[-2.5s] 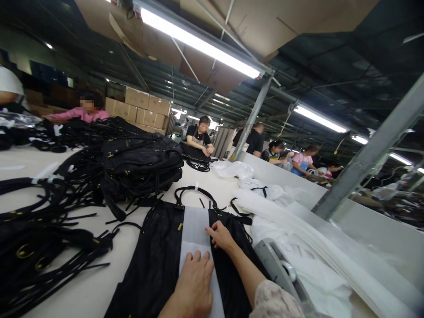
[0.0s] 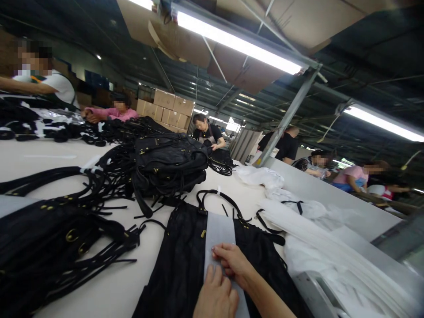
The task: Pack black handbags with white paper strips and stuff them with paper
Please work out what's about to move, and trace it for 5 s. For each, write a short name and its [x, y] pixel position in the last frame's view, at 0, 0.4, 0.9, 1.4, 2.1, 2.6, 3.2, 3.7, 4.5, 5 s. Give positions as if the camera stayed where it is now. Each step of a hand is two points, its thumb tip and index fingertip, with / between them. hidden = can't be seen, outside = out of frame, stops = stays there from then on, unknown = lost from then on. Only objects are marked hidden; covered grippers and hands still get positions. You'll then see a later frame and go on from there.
black handbag: [217, 269] [217, 269] [217, 269] [217, 269] [217, 269] [217, 269] [221, 271] [215, 267] [206, 263] [203, 252]
white paper strip: [221, 256] [221, 254] [221, 254] [220, 254] [220, 259] [223, 267] stops
left hand: [236, 306]/[234, 295] [235, 305]/[233, 299] outside/[234, 285] outside/[231, 292] outside/[231, 296] outside [152, 270]/[155, 269] unknown
right hand: [211, 248]/[215, 253] [211, 244]/[213, 249] [211, 243]/[212, 250] [213, 240]/[217, 241] [217, 235]/[218, 240] [196, 313]/[194, 268] outside/[168, 312] unknown

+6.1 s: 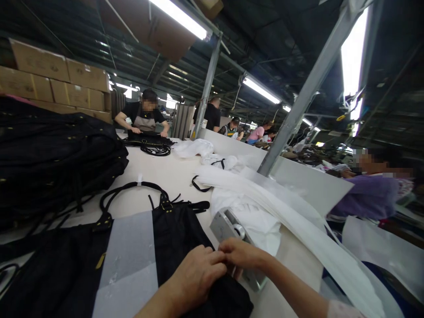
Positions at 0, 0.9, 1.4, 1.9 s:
left hand: [213, 275]/[226, 273] [216, 276]/[223, 276] [230, 307]/[237, 277] [223, 291]/[241, 284]
right hand: [218, 261]/[221, 265] outside/[239, 314] [235, 296]/[237, 292] [241, 304]/[239, 306]

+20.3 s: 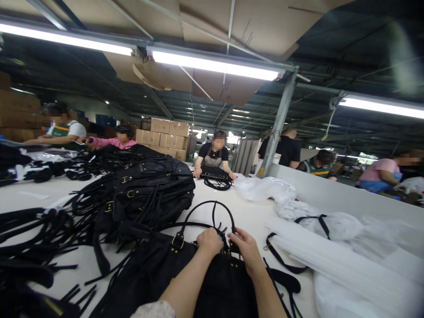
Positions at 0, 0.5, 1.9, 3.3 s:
black handbag: [192, 287] [193, 290] [188, 274] [206, 303]
left hand: [220, 239]/[215, 237] [231, 241]/[227, 240] [201, 258]/[208, 248] [224, 249]/[219, 258]
right hand: [228, 232]/[229, 228] [230, 230]/[229, 224] [236, 189]/[234, 182] outside

